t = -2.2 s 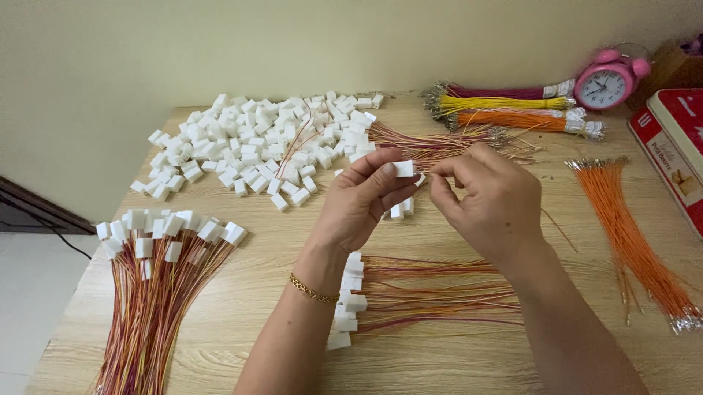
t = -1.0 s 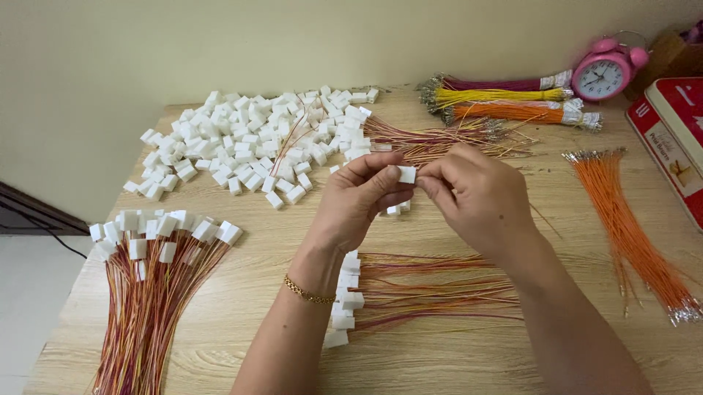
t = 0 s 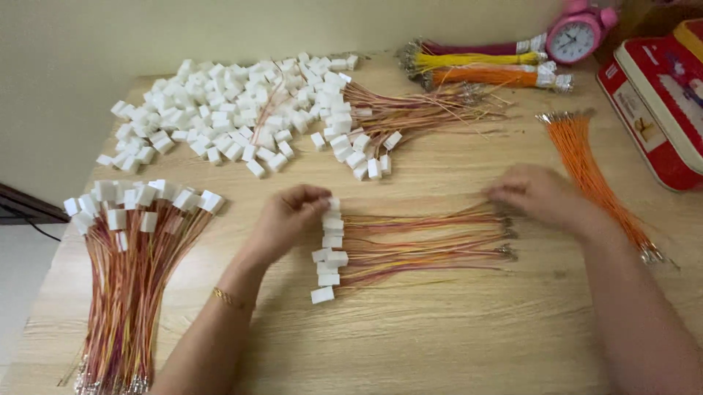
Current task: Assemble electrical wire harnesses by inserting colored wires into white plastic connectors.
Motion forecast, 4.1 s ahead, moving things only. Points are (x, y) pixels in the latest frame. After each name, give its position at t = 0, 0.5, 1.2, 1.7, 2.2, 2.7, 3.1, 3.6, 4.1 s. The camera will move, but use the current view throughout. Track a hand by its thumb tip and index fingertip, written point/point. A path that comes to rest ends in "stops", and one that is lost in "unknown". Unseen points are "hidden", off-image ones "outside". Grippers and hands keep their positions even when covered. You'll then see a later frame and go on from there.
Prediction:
white connector with colored wires: hidden hidden hidden hidden hidden hidden hidden (334, 99) (237, 61)
left hand: (326, 207)/(331, 197) (332, 125)/(328, 111) (345, 120)/(339, 117) (360, 139)/(340, 102) (328, 106)/(322, 95) (332, 111)/(333, 97) (352, 126)/(348, 114) (341, 101)/(333, 104) (253, 86)/(258, 96)
right hand: (495, 193)/(488, 197) (507, 173)/(502, 169) (507, 176)/(502, 173) (507, 178)/(502, 170) (507, 173)/(502, 171) (507, 173)/(503, 167) (502, 177)/(499, 173) (508, 178)/(503, 173) (616, 127)/(617, 127)

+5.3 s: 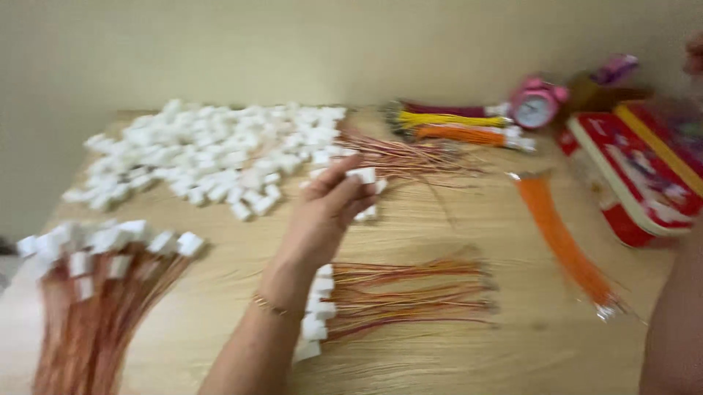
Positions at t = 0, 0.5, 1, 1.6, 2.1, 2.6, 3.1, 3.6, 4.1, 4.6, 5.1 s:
white connector with colored wires: (362, 176) (358, 175) (366, 178) (371, 181) (371, 185) (372, 185) (327, 237) (331, 278) stops
orange wire with metal terminals: hidden (416, 184) (421, 184) (419, 189) (416, 195) (419, 189) (411, 242) hidden hidden hidden hidden
left hand: (355, 180)/(357, 156) (347, 177)/(354, 160) (356, 179)/(363, 164) (362, 182)/(368, 167) (364, 184)/(368, 169) (363, 186)/(367, 168) (326, 242)/(330, 231) (363, 183)/(354, 170) (316, 183)/(317, 170) (352, 126)/(354, 120) (320, 168)/(312, 159)

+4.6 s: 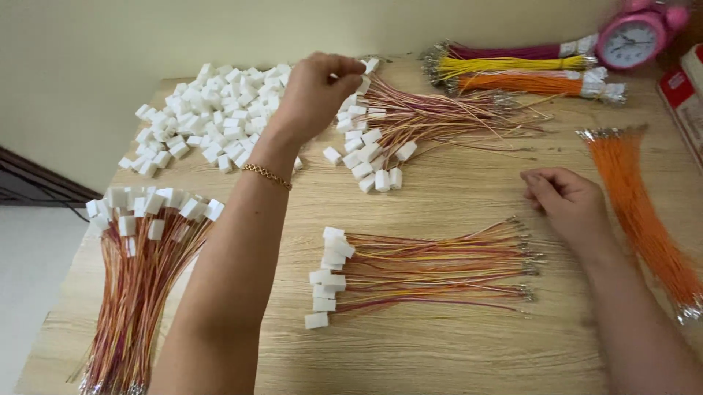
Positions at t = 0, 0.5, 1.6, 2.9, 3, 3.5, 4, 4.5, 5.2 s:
white connector with colored wires: hidden (341, 120) (277, 104) (338, 136) (337, 136) (347, 137) (349, 139) (351, 142) (354, 144)
orange wire with metal terminals: hidden hidden (665, 226) (401, 150) (397, 151) (415, 148) (406, 153) (406, 154) (400, 159)
left hand: (359, 83)/(363, 76) (342, 132)/(337, 122) (276, 110)/(277, 74) (328, 134)/(346, 117) (326, 131)/(343, 115) (333, 133)/(350, 120) (335, 133)/(354, 123) (337, 136)/(357, 125) (341, 138)/(359, 130)
right hand: (531, 183)/(525, 178) (531, 185)/(526, 182) (655, 149)/(668, 166) (379, 149)/(375, 139) (373, 148)/(370, 144) (388, 141)/(391, 134) (383, 150)/(383, 151) (394, 145)/(389, 149) (390, 149)/(383, 155)

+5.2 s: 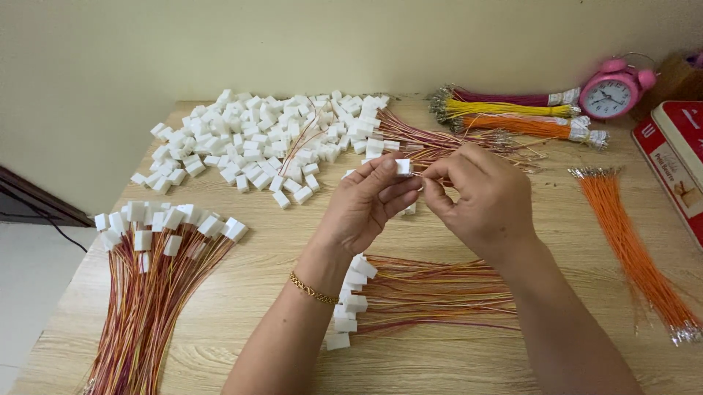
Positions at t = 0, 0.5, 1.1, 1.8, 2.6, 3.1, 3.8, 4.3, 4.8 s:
white connector with colored wires: (403, 167) (408, 173) (362, 159) (359, 287) stops
orange wire with metal terminals: (448, 182) (447, 186) (449, 166) hidden hidden hidden hidden hidden hidden
orange wire with metal terminals: hidden hidden hidden (651, 237) hidden hidden (647, 113) (625, 115) (626, 121)
left hand: (388, 161)/(400, 155) (394, 168)/(403, 162) (360, 165)/(364, 146) (341, 243)/(348, 223) (370, 158)/(370, 142) (365, 162)/(363, 146) (377, 138)/(371, 130) (384, 163)/(372, 157) (390, 161)/(385, 158)
right hand: (438, 173)/(434, 177) (434, 176)/(432, 183) (479, 183)/(466, 167) (635, 184)/(639, 191) (653, 176)/(649, 188) unknown

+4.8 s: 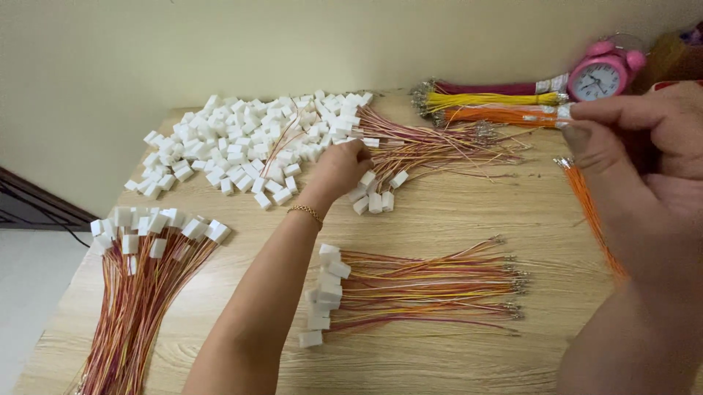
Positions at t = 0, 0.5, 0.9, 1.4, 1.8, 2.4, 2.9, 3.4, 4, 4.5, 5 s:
white connector with colored wires: (365, 157) (350, 57) (365, 153) (377, 171) (372, 171) (373, 171) (375, 174) (372, 173) (376, 173) (332, 196) (363, 266)
orange wire with metal terminals: (565, 120) (562, 116) (477, 142) (436, 174) (432, 172) (429, 181) (421, 183) (419, 184) (414, 186) (433, 188) hidden
left hand: (369, 164)/(366, 161) (353, 68)/(359, 60) (370, 164)/(369, 137) (371, 179)/(378, 157) (361, 172)/(371, 154) (361, 172)/(373, 155) (363, 176)/(375, 157) (364, 175)/(373, 154) (368, 173)/(375, 152) (325, 200)/(333, 189) (341, 193)/(344, 183)
right hand: (577, 121)/(592, 114) (576, 118)/(589, 115) (481, 153)/(483, 149) (417, 178)/(412, 171) (413, 176)/(409, 169) (411, 180)/(405, 174) (398, 184)/(391, 175) (402, 185)/(401, 183) (391, 180)/(390, 184) (478, 189)/(468, 186) (510, 205)/(509, 200)

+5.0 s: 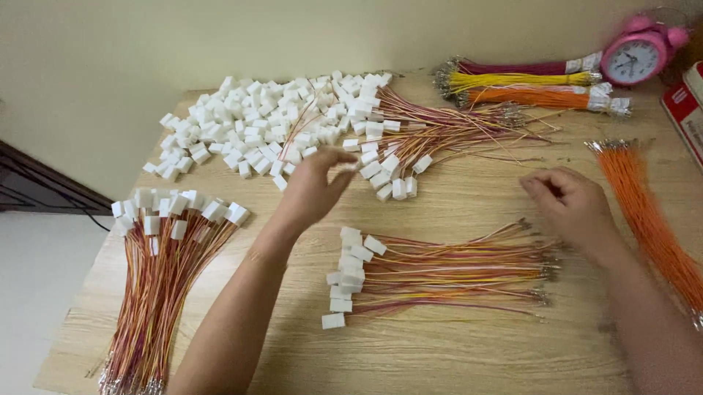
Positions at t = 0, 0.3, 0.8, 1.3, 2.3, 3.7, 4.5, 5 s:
white connector with colored wires: hidden hidden (414, 137) (420, 77) (383, 128) (371, 141) (380, 151) (381, 151)
orange wire with metal terminals: hidden hidden hidden hidden (655, 218) (461, 172) (440, 166) (440, 166)
left hand: (352, 175)/(355, 164) (406, 151)/(398, 149) (418, 151)/(410, 134) (421, 59)/(424, 52) (388, 126)/(381, 124) (358, 143)/(366, 131) (359, 144)/(380, 148) (361, 144)/(378, 155)
right hand: (528, 189)/(527, 184) (536, 188)/(532, 181) (537, 186)/(532, 190) (538, 190)/(534, 187) (639, 151)/(681, 158) (429, 171)/(428, 172) (422, 162)/(421, 160) (424, 163)/(426, 164)

